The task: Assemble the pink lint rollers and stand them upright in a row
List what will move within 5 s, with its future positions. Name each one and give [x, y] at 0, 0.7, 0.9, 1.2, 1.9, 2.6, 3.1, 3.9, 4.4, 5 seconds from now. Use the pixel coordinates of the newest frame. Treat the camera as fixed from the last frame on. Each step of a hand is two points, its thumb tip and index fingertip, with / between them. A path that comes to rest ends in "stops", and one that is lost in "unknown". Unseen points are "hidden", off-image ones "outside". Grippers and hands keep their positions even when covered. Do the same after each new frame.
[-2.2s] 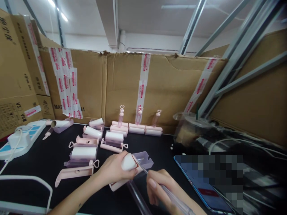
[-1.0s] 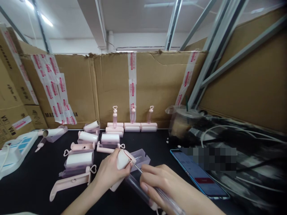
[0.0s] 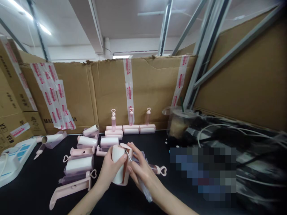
clear-handled screwdriver: [141, 181] [165, 155] [151, 170] [152, 148] [147, 145] [148, 144] [148, 143] [154, 137] [157, 133] [155, 169]
white lint roll: [118, 164] [118, 161] [117, 156] [126, 153] [137, 148] [134, 140] [131, 140] [138, 141] [144, 145] [142, 156]
pink roller frame: [127, 166] [153, 168] [145, 189] [139, 180] [139, 180] [139, 180] [139, 180] [139, 180] [139, 180] [143, 158]
clear roller handle with heart loop: [153, 170] [171, 170] [165, 172] [157, 176] [157, 176] [157, 176] [157, 176] [157, 176] [157, 176] [156, 163]
left hand: [125, 154]/[120, 147] [125, 158]/[121, 153] [122, 158]/[119, 152] [129, 156]/[125, 147] [137, 154]/[134, 145] [124, 135]/[121, 132] [122, 135]/[120, 133] [127, 135]/[124, 132] [134, 142]/[131, 137] [156, 179]/[143, 144]
right hand: [130, 166]/[125, 164] [151, 145]/[150, 154] [138, 166]/[141, 175] [140, 145]/[134, 143] [141, 150]/[138, 145] [141, 145]/[138, 141] [142, 144]/[139, 141] [139, 138]/[139, 137] [152, 137]/[154, 145] [158, 167]/[158, 164]

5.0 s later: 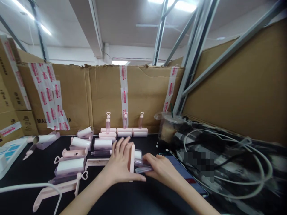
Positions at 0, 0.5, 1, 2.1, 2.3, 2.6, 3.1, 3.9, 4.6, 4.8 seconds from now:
clear-handled screwdriver: [143, 170] [138, 179] [140, 174] [138, 149] [137, 141] [138, 124] [148, 112] [159, 127] [200, 170] [162, 187]
white lint roll: [138, 155] [138, 155] [138, 155] [131, 150] [130, 143] [127, 137] stops
pink roller frame: [132, 159] [136, 161] [84, 144] [131, 161] [130, 152] [128, 145] stops
clear roller handle with heart loop: [144, 164] [146, 168] [148, 172] [144, 161] [141, 151] [136, 143] stops
clear purple roller cover: [139, 161] [139, 161] [139, 161] [131, 157] [132, 149] [127, 140] stops
white lint roll: hidden hidden hidden hidden hidden hidden hidden hidden [111, 169] [116, 177]
pink roller frame: [140, 131] [140, 131] [140, 131] [140, 131] [140, 131] [140, 131] [145, 119] [141, 138] [118, 174] [122, 185]
clear roller handle with heart loop: [141, 121] [141, 121] [141, 121] [141, 121] [141, 121] [142, 120] [151, 109] [164, 122] [138, 191] [138, 202]
clear purple roller cover: [140, 135] [140, 135] [140, 135] [140, 135] [140, 135] [140, 134] [145, 123] [137, 156] [134, 156] [134, 156]
left hand: [142, 177]/[133, 145] [137, 166]/[135, 158] [83, 128]/[91, 131] [132, 172]/[134, 160] [134, 159]/[134, 150] [134, 149]/[131, 142] [141, 151]/[132, 133] [133, 163]/[124, 139] [126, 157]/[123, 156] [133, 175]/[130, 168]
right hand: [146, 168]/[146, 164] [136, 174]/[131, 169] [137, 174]/[141, 177] [137, 152]/[135, 145] [135, 143]/[133, 139] [136, 128]/[137, 126] [145, 112]/[147, 112] [152, 127]/[152, 129] [171, 156]/[162, 156] [140, 176]/[138, 181]

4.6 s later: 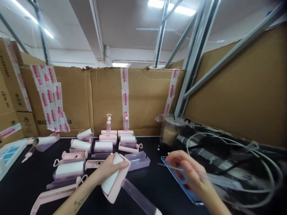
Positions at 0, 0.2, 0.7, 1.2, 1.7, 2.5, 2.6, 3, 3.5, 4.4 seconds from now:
clear-handled screwdriver: [206, 177] [166, 195] [154, 193] [156, 208] [150, 203] [151, 203] [151, 203] [152, 182] [164, 174] [156, 179]
white lint roll: [111, 174] [117, 183] [118, 184] [122, 185] [120, 176] [113, 164] [104, 157] [116, 158] [131, 155] [130, 155]
pink roller frame: [119, 179] [123, 192] [124, 193] [129, 194] [128, 186] [131, 185] [131, 185] [118, 193] stops
clear roller handle with heart loop: [140, 199] [140, 211] [140, 205] [144, 202] [150, 194] [158, 183] [159, 182] [141, 206] stops
left hand: [128, 162]/[124, 160] [135, 181]/[131, 173] [134, 178]/[130, 171] [133, 175]/[131, 171] [130, 170]/[126, 163] [114, 149]/[116, 150] [109, 144]/[108, 144] [121, 160]/[119, 154] [137, 158]/[132, 150] [132, 157]/[130, 150]
right hand: [174, 161]/[165, 161] [142, 182]/[141, 188] [138, 182]/[130, 177] [143, 183]/[133, 177] [138, 177]/[130, 171] unknown

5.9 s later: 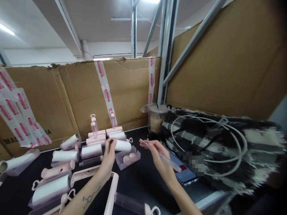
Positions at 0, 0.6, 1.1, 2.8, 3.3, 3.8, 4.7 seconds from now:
clear-handled screwdriver: [165, 158] outside hidden [91, 185] [84, 209] [137, 164] [136, 157]
white lint roll: hidden [126, 156] [126, 156] [126, 156] [126, 156] [126, 156] [120, 152]
pink roller frame: [112, 194] [110, 197] [125, 191] [85, 212] outside [103, 208] [127, 174]
clear roller handle with heart loop: [135, 205] [125, 203] hidden hidden hidden [132, 164] [127, 167]
right hand: [148, 142]/[143, 143] [127, 210]/[128, 199] unknown

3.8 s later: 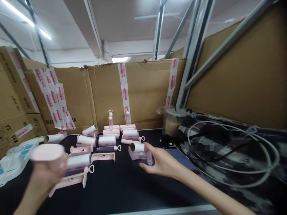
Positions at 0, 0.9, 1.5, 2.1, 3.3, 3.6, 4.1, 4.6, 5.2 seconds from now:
clear-handled screwdriver: [149, 157] [149, 153] [136, 127] [139, 107] [181, 143] [174, 181] [146, 172] [162, 187] [145, 187]
white lint roll: [138, 148] [134, 146] [134, 144] [133, 140] [132, 137] stops
pink roller frame: [119, 183] [137, 167] [133, 160] [133, 154] [131, 150] stops
clear roller handle with heart loop: [144, 156] [138, 160] [141, 155] [144, 151] [140, 147] stops
clear purple roller cover: [135, 155] [135, 154] [136, 150] [136, 146] [132, 143] stops
white lint roll: hidden hidden hidden hidden hidden [129, 158] [109, 162] [122, 162] [123, 162]
pink roller frame: [128, 127] [128, 127] [128, 127] [131, 112] [142, 138] [137, 165] [115, 166] [121, 176] [122, 177]
clear roller handle with heart loop: [128, 117] [128, 117] [128, 117] [140, 102] [180, 128] [168, 183] [133, 188] [133, 193] [137, 191]
clear purple roller cover: hidden hidden hidden [132, 117] [136, 163] [134, 163] [132, 162] stops
right hand: [146, 162]/[145, 155] [145, 153]/[144, 151] [133, 127]/[133, 126] [134, 106]/[136, 106] [163, 131]/[165, 130] [154, 187]/[149, 170] [138, 171]/[140, 164] [144, 173]/[148, 201] [130, 166]/[133, 174]

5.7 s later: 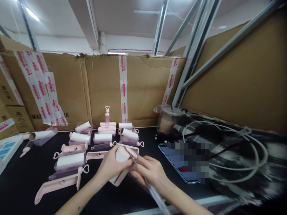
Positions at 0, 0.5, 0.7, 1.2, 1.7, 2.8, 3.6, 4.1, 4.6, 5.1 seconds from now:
clear-handled screwdriver: [150, 188] [172, 169] [181, 164] [179, 181] [154, 178] [148, 178] [149, 177] [150, 177] [154, 178] [149, 175]
white lint roll: [120, 159] [114, 146] [112, 141] [125, 152] [122, 153] [114, 146] [116, 149] stops
pink roller frame: [126, 171] [146, 145] [155, 147] [151, 160] [150, 156] stops
clear roller handle with heart loop: [140, 182] [162, 155] [169, 152] [185, 174] [164, 162] stops
right hand: [135, 168]/[138, 174] [151, 153]/[162, 160] [161, 154]/[172, 158] [157, 158]/[156, 171] [138, 162]/[137, 177] [132, 157]/[135, 173] [133, 158]/[135, 172] [132, 158]/[135, 173] [136, 157]/[137, 172] [132, 156]/[133, 171]

